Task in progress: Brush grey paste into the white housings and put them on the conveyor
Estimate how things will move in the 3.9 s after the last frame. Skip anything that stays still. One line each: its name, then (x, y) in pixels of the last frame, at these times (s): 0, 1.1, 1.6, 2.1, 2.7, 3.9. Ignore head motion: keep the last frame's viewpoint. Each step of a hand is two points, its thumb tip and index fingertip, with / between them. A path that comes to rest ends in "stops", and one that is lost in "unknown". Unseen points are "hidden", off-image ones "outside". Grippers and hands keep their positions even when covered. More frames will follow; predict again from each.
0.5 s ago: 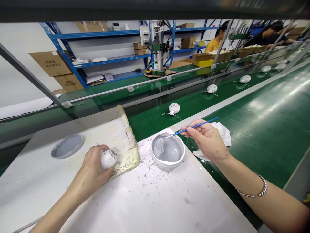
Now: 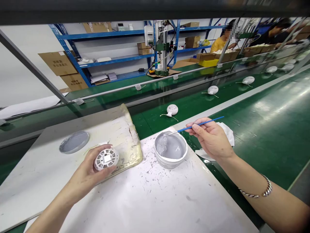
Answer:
blue-handled brush: (194, 126) (171, 131) (191, 183) (207, 150) (183, 180) (182, 187)
round white housing: (106, 159) (139, 164) (138, 163) (142, 179) (152, 180) (152, 184)
left hand: (116, 161)/(111, 147) (135, 143)/(145, 145) (135, 144)/(144, 147) (135, 149)/(156, 160) (163, 187)/(160, 159) (153, 182)/(158, 166)
right hand: (192, 124)/(195, 124) (171, 125)/(175, 126) (178, 181)/(165, 189) (191, 154)/(186, 154) (182, 185)/(164, 181) (177, 193)/(161, 187)

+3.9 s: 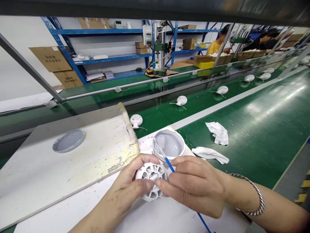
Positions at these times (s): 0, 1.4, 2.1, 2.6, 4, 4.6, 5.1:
blue-handled brush: (181, 183) (194, 129) (186, 128) (183, 125) (175, 124) (184, 127) (205, 133)
round white housing: (137, 120) (137, 120) (141, 114) (135, 129) (139, 150) (140, 148) hidden
right hand: (176, 189)/(160, 184) (185, 131)/(180, 132) (180, 128)/(179, 129) (187, 120)/(186, 125) (175, 118)/(174, 122) (179, 126)/(179, 128) (190, 134)/(189, 132)

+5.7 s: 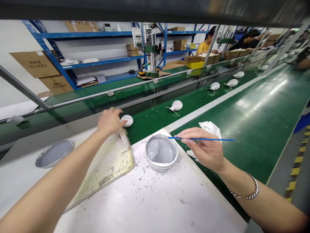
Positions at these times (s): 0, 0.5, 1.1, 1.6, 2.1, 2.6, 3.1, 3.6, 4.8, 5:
blue-handled brush: (196, 138) (187, 141) (177, 136) (179, 130) (179, 130) (169, 131) (179, 173) (203, 167) (175, 195) (173, 195)
round white housing: (127, 120) (123, 117) (98, 146) (112, 147) (127, 163) (118, 175) (115, 180) (120, 191) (139, 188) (139, 190)
left hand: (126, 120)/(122, 114) (124, 122)/(121, 112) (106, 146)/(100, 138) (122, 149)/(114, 134) (139, 164)/(133, 146) (120, 147)/(130, 150) (125, 151)/(136, 154) (124, 156)/(143, 162) (146, 183)/(146, 162) (150, 187)/(145, 168)
right hand: (183, 140)/(180, 138) (178, 143)/(174, 142) (173, 136)/(172, 138) (183, 123)/(182, 128) (181, 125)/(182, 128) (169, 126)/(170, 130) (166, 172)/(157, 179) (184, 166)/(173, 171) (169, 196)/(155, 190) (169, 196)/(150, 187)

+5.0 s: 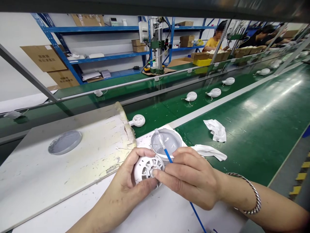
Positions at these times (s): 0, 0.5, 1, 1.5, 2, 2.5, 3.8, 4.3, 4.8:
blue-handled brush: (179, 181) (201, 142) (200, 127) (191, 133) (183, 128) (183, 125) (181, 123) (176, 112) (174, 113)
round white housing: (139, 120) (139, 120) (139, 120) (143, 115) (110, 120) (123, 131) (138, 147) (139, 153) (142, 158)
right hand: (176, 181)/(157, 173) (189, 137)/(179, 130) (186, 130)/(182, 129) (181, 135)/(177, 137) (180, 126)/(180, 127) (183, 120)/(184, 123) (184, 118)/(185, 121) (180, 105)/(182, 108) (178, 105)/(180, 109)

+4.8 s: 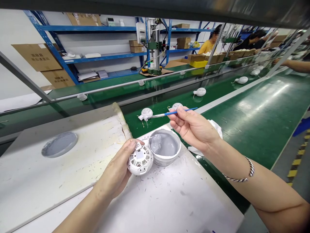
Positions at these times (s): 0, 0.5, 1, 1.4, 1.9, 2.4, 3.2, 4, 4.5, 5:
blue-handled brush: (172, 113) (171, 135) (202, 171) (195, 126) (188, 177) (190, 174) (186, 181) (184, 189) (193, 146) (192, 125)
round white housing: (140, 159) (138, 161) (138, 160) (140, 171) (150, 182) (150, 182) (147, 174) (148, 170) hidden hidden
left hand: (137, 140)/(144, 145) (134, 140)/(142, 146) (135, 140)/(143, 146) (136, 143)/(150, 154) (151, 162)/(159, 164) (161, 189)/(160, 167) (153, 181)/(148, 158) (148, 168)/(148, 155) unknown
right hand: (176, 106)/(178, 109) (168, 133)/(171, 134) (184, 171)/(173, 181) (190, 124)/(190, 125) (169, 173)/(160, 177) (165, 183)/(166, 174) (182, 192)/(160, 179) (177, 189)/(157, 177) (180, 142)/(171, 136) (182, 128)/(181, 128)

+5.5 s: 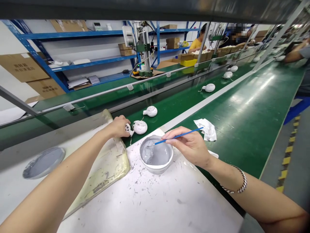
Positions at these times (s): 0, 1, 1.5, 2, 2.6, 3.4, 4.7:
blue-handled brush: (177, 137) (172, 129) (172, 128) (172, 127) (158, 137) (184, 175) (163, 198)
round white housing: (126, 128) (101, 155) (113, 177) (98, 174) (109, 182) (107, 186) (128, 195)
left hand: (132, 131)/(131, 124) (119, 152)/(106, 135) (116, 173)/(122, 151) (110, 150)/(108, 148) (118, 150)/(125, 151) (116, 152)/(126, 155) (140, 197)/(132, 175)
right hand: (167, 140)/(165, 141) (172, 126)/(174, 127) (173, 123)/(175, 126) (175, 120)/(177, 125) (160, 131)/(164, 132) (172, 178)/(167, 186) (164, 206)/(142, 197)

